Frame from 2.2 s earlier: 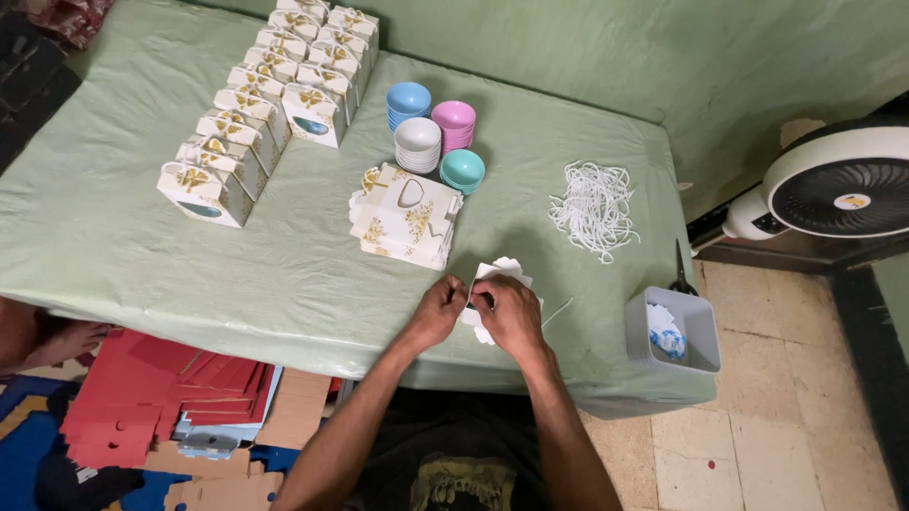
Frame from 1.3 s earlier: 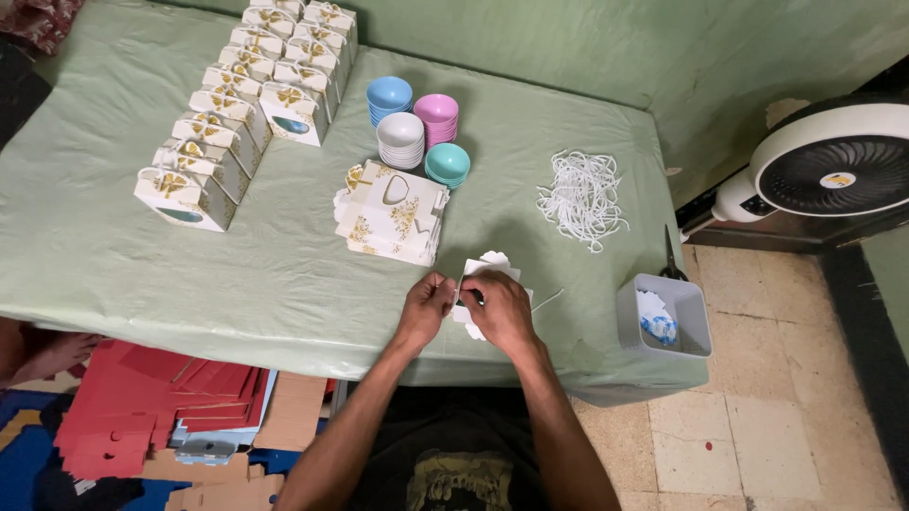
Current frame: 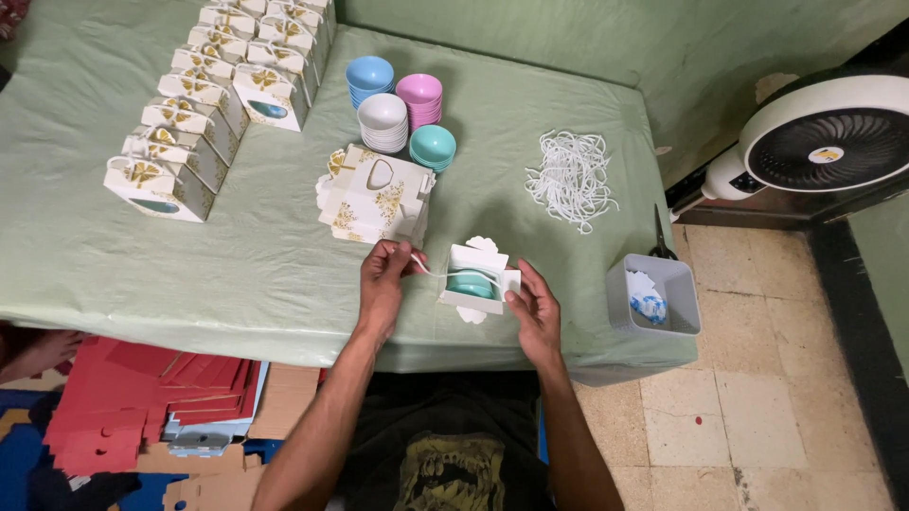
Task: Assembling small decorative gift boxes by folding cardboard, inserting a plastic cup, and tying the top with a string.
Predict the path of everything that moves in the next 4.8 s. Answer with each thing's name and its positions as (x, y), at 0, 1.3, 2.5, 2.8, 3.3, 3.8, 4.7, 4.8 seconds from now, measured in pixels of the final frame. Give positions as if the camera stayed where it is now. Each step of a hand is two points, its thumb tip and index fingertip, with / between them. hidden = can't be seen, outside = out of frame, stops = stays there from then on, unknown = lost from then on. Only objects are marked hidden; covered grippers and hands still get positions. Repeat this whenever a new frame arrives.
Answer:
white string: (452, 274) (479, 280) hidden hidden hidden (481, 322) stops
left hand: (406, 242)/(410, 257) (473, 321)/(462, 279) (446, 248)/(465, 238) (453, 260)/(466, 245) (476, 305)/(447, 248) (485, 308)/(455, 254) (463, 305)/(482, 255) (463, 303)/(481, 254)
right hand: (508, 295)/(521, 263) (510, 293)/(502, 269) (471, 293)/(497, 257) (471, 288)/(487, 258) (473, 292)/(467, 263) (489, 287)/(480, 261) (485, 278)/(493, 265) (486, 279)/(493, 267)

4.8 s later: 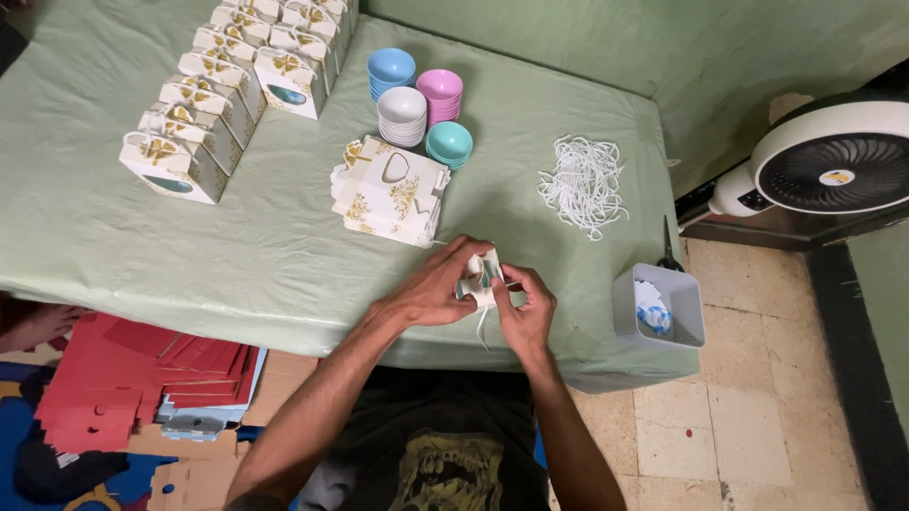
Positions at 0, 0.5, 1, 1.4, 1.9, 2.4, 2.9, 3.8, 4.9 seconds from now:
left hand: (470, 301)/(491, 254) (471, 285)/(482, 252) (476, 273)/(477, 255) (477, 261)/(476, 258) (476, 258)/(477, 258) (475, 254)/(479, 256) (476, 259)/(480, 260) (476, 260)/(477, 263) (474, 274)/(471, 260)
right hand: (494, 279)/(501, 267) (490, 283)/(491, 270) (506, 283)/(493, 270) (503, 286)/(488, 280) (493, 284)/(483, 281) (493, 280)/(481, 275) (490, 284)/(478, 280) (483, 284)/(478, 285) (491, 276)/(502, 259)

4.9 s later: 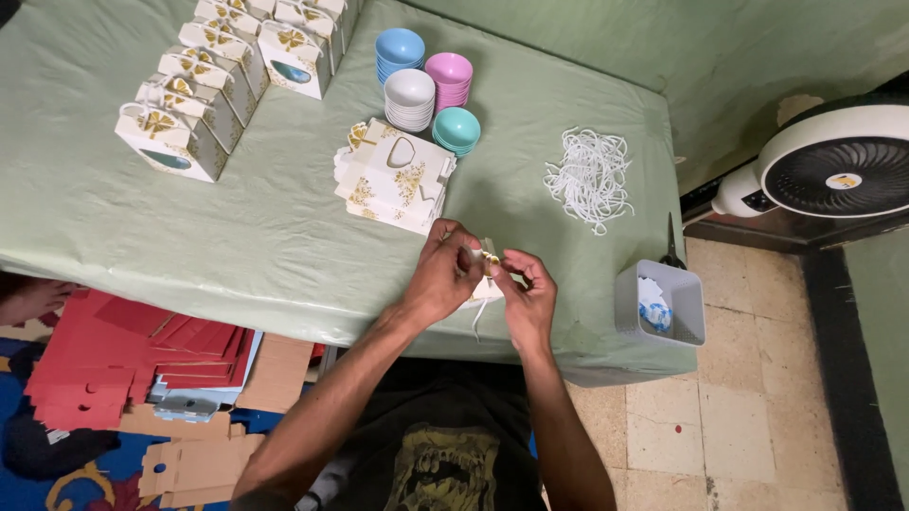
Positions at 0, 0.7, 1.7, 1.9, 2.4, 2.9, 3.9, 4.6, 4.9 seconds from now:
white and gold cardboard gift box: (486, 278) (482, 282) (482, 272) (485, 278) (486, 273) (483, 273) (504, 277) stops
white string: (479, 311) (472, 316) (504, 312) (512, 324) (517, 321) (445, 261) (518, 305) (529, 286) (505, 262)
left hand: (478, 267)/(475, 252) (478, 261)/(471, 265) (473, 265)/(461, 257) (481, 277)/(463, 273) (474, 283)/(467, 250) (420, 267)/(430, 262) (496, 255)/(497, 257) stops
right hand: (494, 269)/(506, 252) (494, 262)/(494, 259) (493, 263)/(495, 243) (494, 261)/(489, 249) (482, 262)/(487, 242) (482, 262)/(488, 242) (533, 274)/(518, 263) (541, 298)/(537, 281) (510, 278)/(512, 260)

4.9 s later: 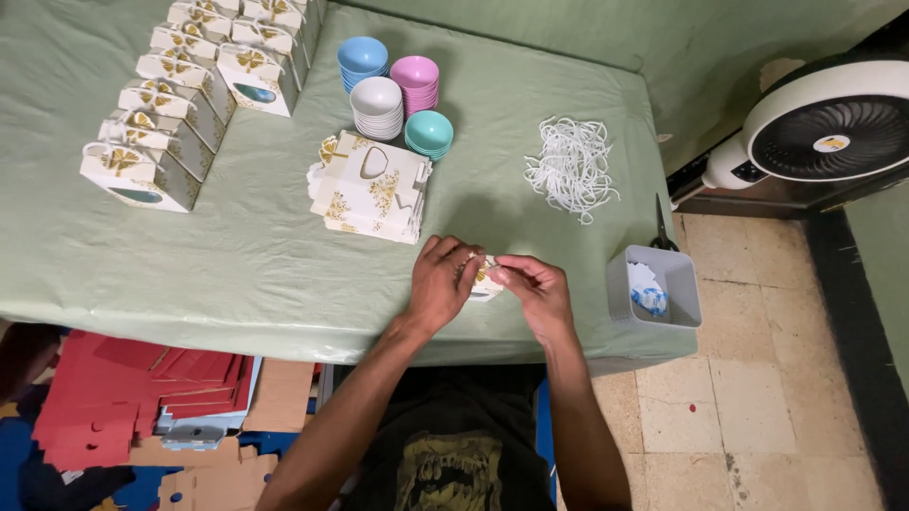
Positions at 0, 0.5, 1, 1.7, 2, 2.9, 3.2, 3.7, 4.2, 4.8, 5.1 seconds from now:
left hand: (478, 256)/(482, 256) (467, 247)/(472, 257) (470, 255)/(482, 241) (476, 257)/(482, 245) (480, 258)/(481, 252) (474, 252)/(475, 252) (472, 250)/(472, 250) (461, 247)/(462, 254) (458, 243)/(461, 252) (482, 245)/(481, 241) (474, 250)/(484, 239)
right hand: (495, 277)/(496, 258) (485, 255)/(484, 247) (485, 254)/(484, 249) (481, 257)/(479, 249) (492, 254)/(487, 251) (488, 262)/(481, 258) (479, 274)/(477, 265) (495, 253)/(488, 253) (503, 249)/(494, 254) (485, 250)/(493, 244) (491, 250)/(490, 239)

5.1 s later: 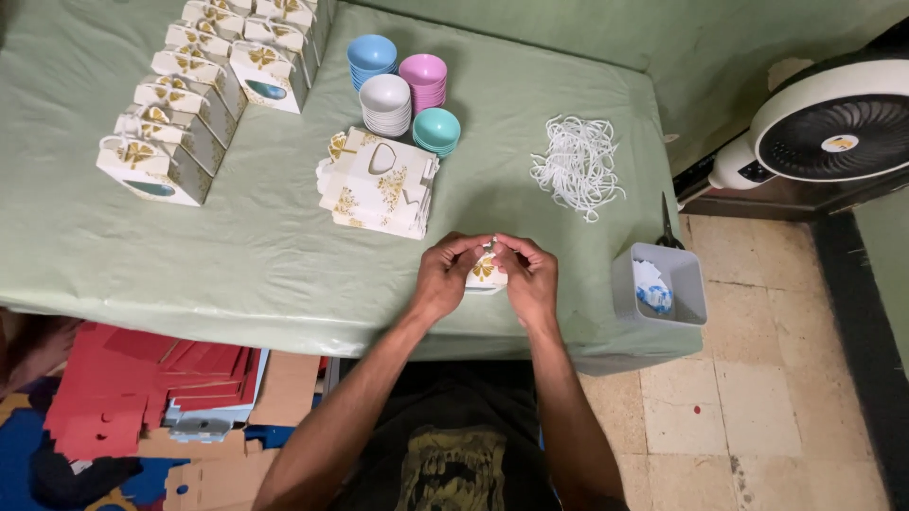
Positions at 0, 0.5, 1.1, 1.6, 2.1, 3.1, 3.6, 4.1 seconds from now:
right hand: (498, 243)/(498, 232) (494, 246)/(491, 235) (497, 251)/(509, 227) (494, 253)/(498, 237) (493, 246)/(500, 236) (479, 263)/(485, 258) (483, 255)/(492, 248) (490, 251)/(494, 246)

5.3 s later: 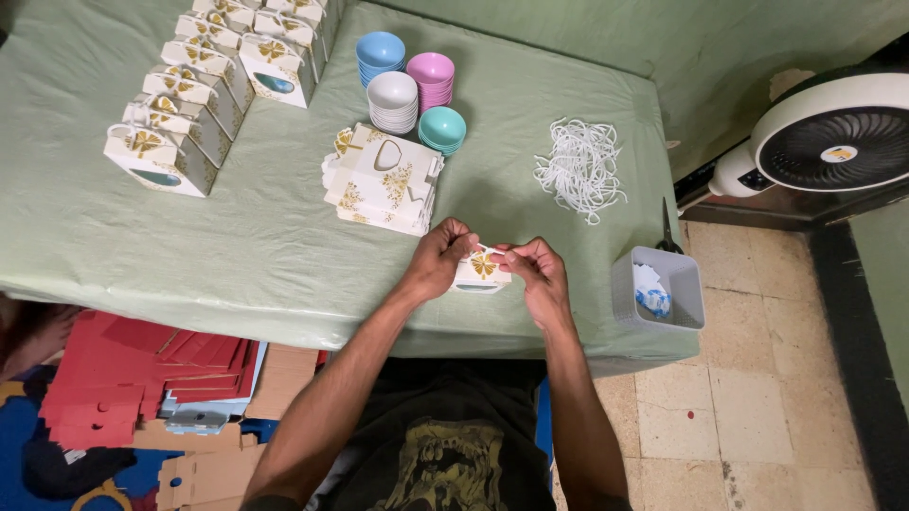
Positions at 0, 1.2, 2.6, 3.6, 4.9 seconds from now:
white and gold cardboard gift box: (481, 271) (484, 268) (270, 196) (265, 108) (264, 94)
white string: (489, 250) (486, 263) (271, 179) (265, 92) (265, 77)
left hand: (471, 236)/(473, 246) (475, 269)/(459, 227) (312, 211)/(228, 195) (299, 142)/(247, 122) (298, 139)/(254, 109)
right hand: (507, 254)/(509, 255) (483, 299)/(509, 240) (440, 306)/(450, 275) (436, 305)/(446, 278) (437, 307)/(444, 285)

